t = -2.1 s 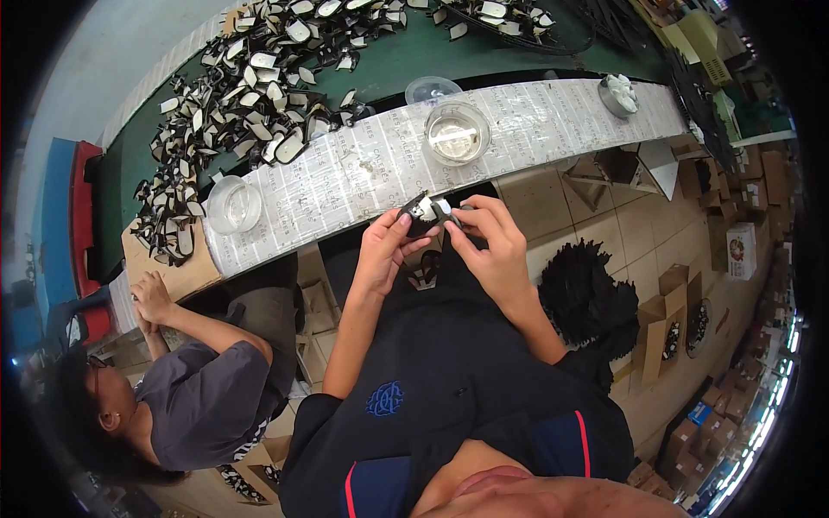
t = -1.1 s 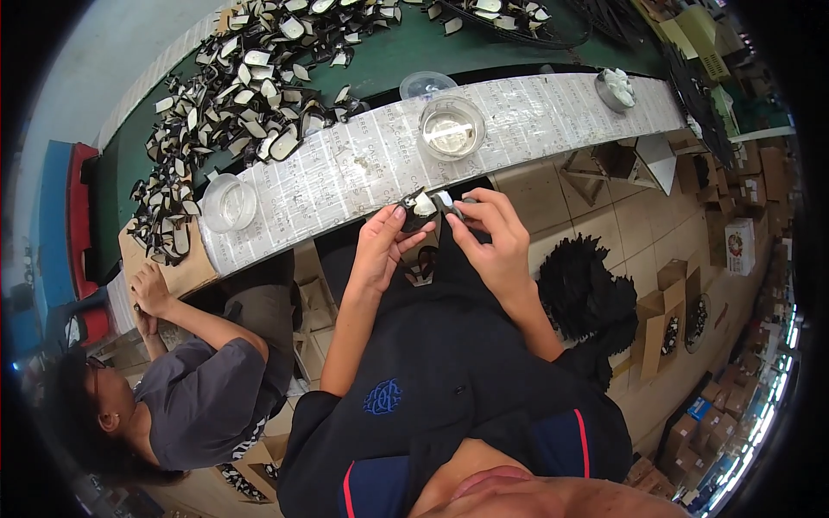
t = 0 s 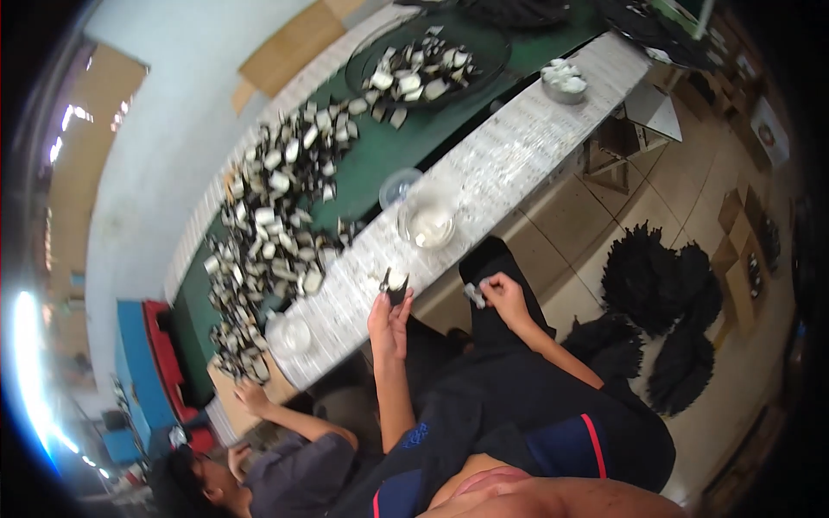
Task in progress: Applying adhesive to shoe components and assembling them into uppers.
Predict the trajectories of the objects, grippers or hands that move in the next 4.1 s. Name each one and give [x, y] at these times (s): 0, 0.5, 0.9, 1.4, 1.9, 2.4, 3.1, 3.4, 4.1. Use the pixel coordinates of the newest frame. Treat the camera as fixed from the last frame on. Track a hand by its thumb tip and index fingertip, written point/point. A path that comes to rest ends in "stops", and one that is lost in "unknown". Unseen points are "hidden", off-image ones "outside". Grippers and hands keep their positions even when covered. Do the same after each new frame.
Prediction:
small metal tool with white pad: [475, 294] [481, 288] [478, 292] [475, 292] [476, 290] [479, 295] [466, 271] [441, 279] [414, 308]
black and white shoe heel: hidden hidden hidden hidden [305, 249] [361, 294] [385, 302] [399, 296] [412, 303]
left hand: [382, 295]/[391, 285] [347, 129]/[344, 123] [311, 229]/[290, 225] [325, 239]/[320, 236] [313, 246]/[307, 240] [344, 289]/[351, 286] [372, 307]/[385, 299] [394, 305]/[400, 301] [408, 314]/[413, 304]
right hand: [484, 284]/[486, 288] [486, 280]/[485, 282] [485, 282]/[484, 285] [482, 280]/[481, 283] [484, 280]/[483, 282] [486, 287]/[486, 288] [480, 267]/[478, 256] [454, 280]/[444, 266] [429, 322]/[415, 308]

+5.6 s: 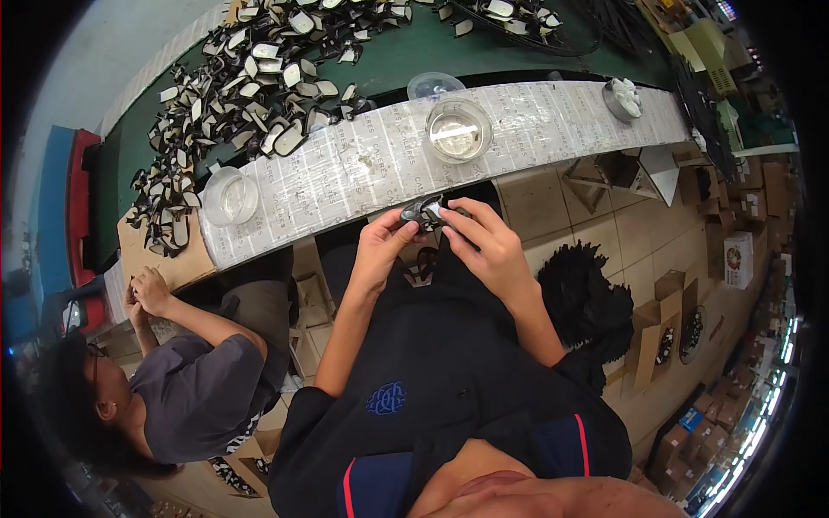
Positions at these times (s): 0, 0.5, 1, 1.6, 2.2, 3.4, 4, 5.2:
small metal tool with white pad: [442, 212] [446, 207] [462, 207] [446, 239] [447, 240] [441, 219] [487, 198] [463, 230]
black and white shoe heel: [422, 214] [424, 212] [423, 214] [419, 213] [418, 213] [414, 212] [417, 217] [411, 252]
left hand: [415, 224]/[421, 213] [415, 224]/[422, 214] [408, 218]/[419, 213] [406, 218]/[418, 212] [407, 218]/[417, 212] [406, 218]/[415, 213] [399, 216]/[413, 216] [429, 241]/[449, 225]
right hand: [452, 233]/[448, 212] [453, 225]/[452, 204] [469, 220]/[471, 200] [460, 240]/[445, 217] [454, 245]/[443, 219] [446, 230]/[446, 213] [494, 208]/[497, 193] [477, 226]/[473, 221]

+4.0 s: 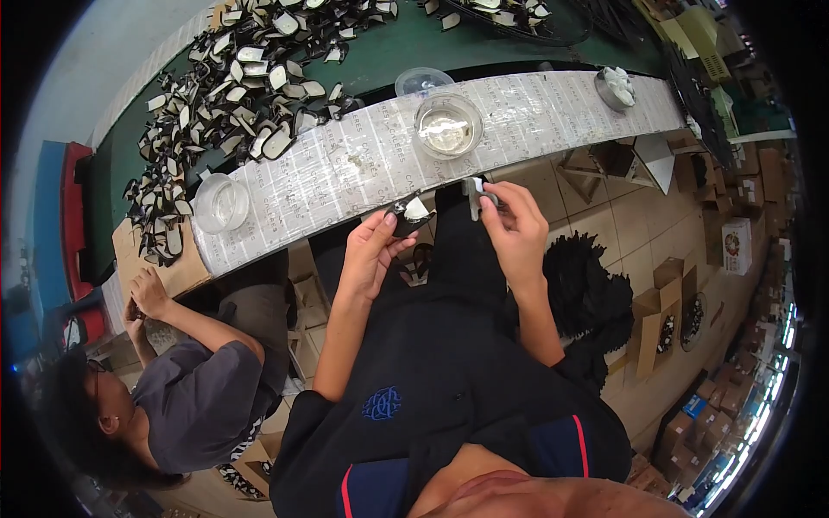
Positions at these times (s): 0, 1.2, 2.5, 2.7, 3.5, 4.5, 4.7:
small metal tool with white pad: [479, 194] [457, 226] [472, 238] [457, 232] [451, 232] [559, 174] [488, 220]
black and white shoe heel: [409, 215] [403, 253] [386, 230] [364, 237] [516, 41] [606, 118] [606, 118]
left hand: [390, 216]/[404, 214] [419, 241]/[440, 224] [397, 233]/[400, 205] [375, 243]/[382, 209] [447, 15]/[445, 2] [549, 98]/[555, 86] [571, 94]/[587, 90]
right hand: [486, 204]/[489, 188] [471, 222]/[467, 216] [492, 235]/[489, 224] [471, 227]/[467, 222] [460, 227]/[458, 225] [568, 188]/[565, 181] [510, 220]/[504, 215]

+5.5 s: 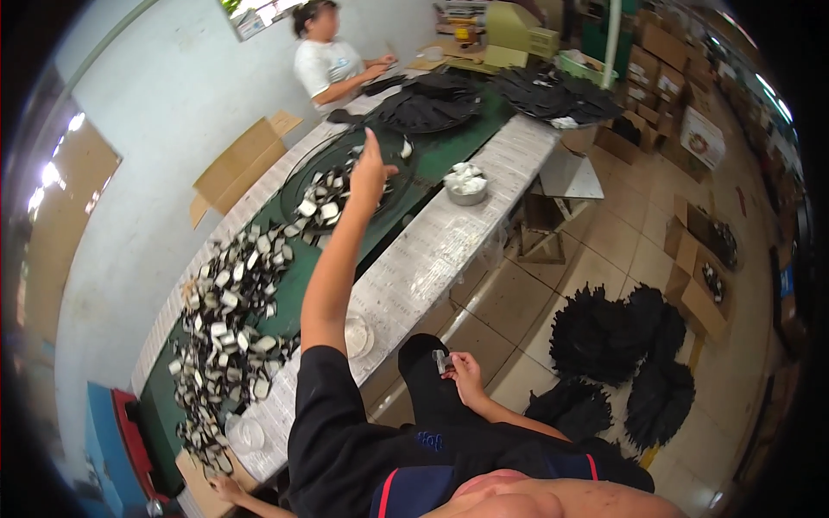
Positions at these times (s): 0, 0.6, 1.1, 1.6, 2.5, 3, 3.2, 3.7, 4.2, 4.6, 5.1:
small metal tool with white pad: [443, 361] [441, 357] [449, 350] [454, 350] [340, 388] [339, 407] [337, 410] [336, 412] [340, 406] [337, 404] [344, 391]
black and white shoe heel: hidden hidden [232, 322] [259, 381] [336, 396] [341, 403] stops
left hand: [394, 166]/[376, 138] [250, 338]/[240, 335] [241, 326]/[242, 327] [246, 377]/[255, 369] [329, 406]/[336, 395] [338, 411]/[341, 399] [340, 414]/[344, 401] [339, 414]/[343, 402] [341, 411]/[347, 402] [344, 413]/[346, 400] [336, 413]/[346, 401]
right hand: [457, 356]/[451, 355] [455, 353]/[450, 352] [461, 347]/[456, 346] [462, 347]/[461, 347] [355, 395]/[347, 383] [353, 421]/[340, 411] [353, 424]/[339, 414] [352, 423]/[339, 413] [353, 413]/[344, 402] [351, 413]/[339, 403] [357, 399]/[345, 387]

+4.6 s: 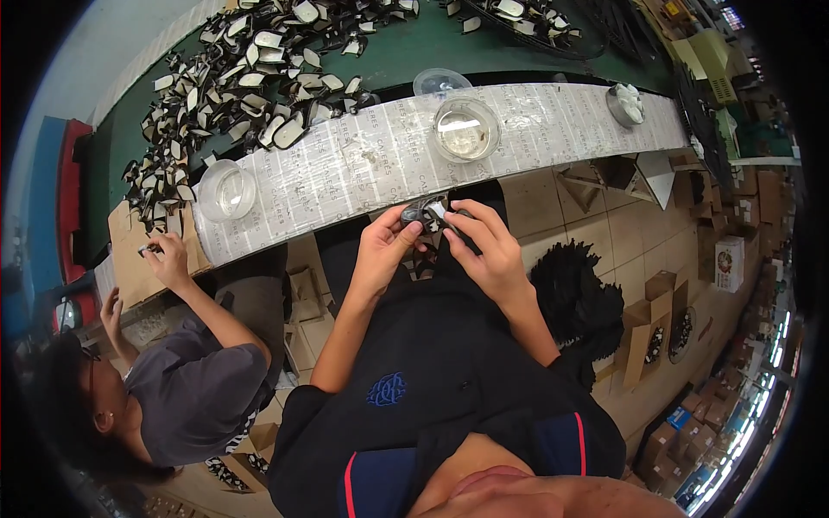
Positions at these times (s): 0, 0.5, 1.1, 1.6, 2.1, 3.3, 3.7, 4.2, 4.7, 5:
small metal tool with white pad: [443, 214] [470, 204] [447, 221] [452, 215] [472, 205] [458, 241] [437, 237] [448, 234] stops
black and white shoe heel: [424, 214] [425, 214] [422, 215] [421, 213] [422, 213] [387, 231] [403, 173] outside hidden hidden
left hand: [419, 225]/[423, 208] [410, 220]/[422, 209] [409, 219]/[422, 211] [406, 216]/[418, 211] [402, 212]/[416, 211] [391, 239]/[399, 214] [389, 180]/[399, 168] outside [301, 75]/[293, 69] [312, 83]/[314, 82]
right hand: [452, 235]/[455, 215] [476, 221]/[483, 202] [455, 237]/[458, 217] [458, 234]/[464, 214] [477, 224]/[485, 204] [471, 242]/[469, 231] [444, 236]/[443, 229] [448, 232]/[446, 223] stops

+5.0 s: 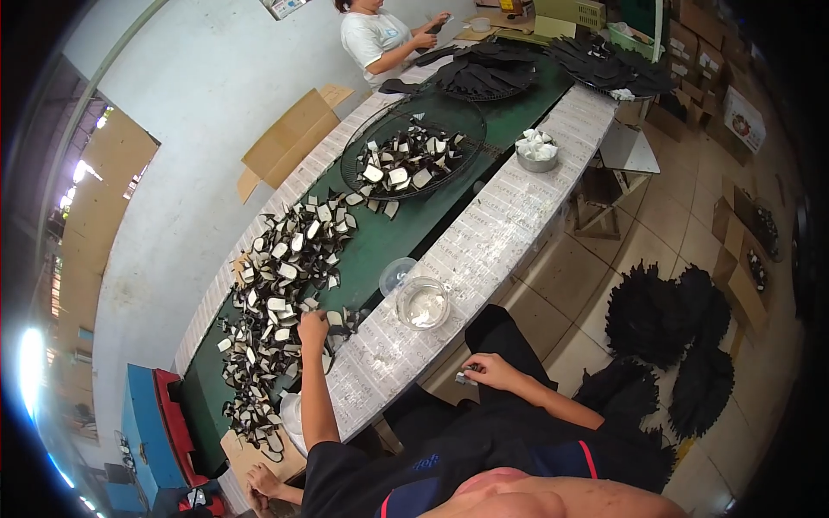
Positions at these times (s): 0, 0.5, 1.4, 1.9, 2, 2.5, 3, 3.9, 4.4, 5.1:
small metal tool with white pad: [466, 376] [466, 374] [454, 363] [412, 380] [412, 382] [412, 383] [417, 381] [420, 374] [429, 363] [423, 372]
black and white shoe heel: hidden [297, 318] [414, 368] [410, 375] [410, 376] [413, 376] stops
left hand: [322, 317]/[323, 315] [309, 322]/[303, 319] [408, 381]/[406, 371] [408, 386]/[407, 376] [409, 387]/[408, 376] [408, 386]/[410, 376] [410, 387]/[410, 377] [417, 387]/[415, 377] [413, 387]/[415, 378] [407, 387]/[414, 380]
right hand: [465, 373]/[463, 367] [465, 370]/[465, 363] [470, 368]/[460, 356] [433, 395]/[414, 385] [432, 397]/[413, 388] [431, 395]/[415, 386] [435, 390]/[420, 381] [436, 386]/[421, 374] [441, 373]/[429, 360] [436, 382]/[425, 367]

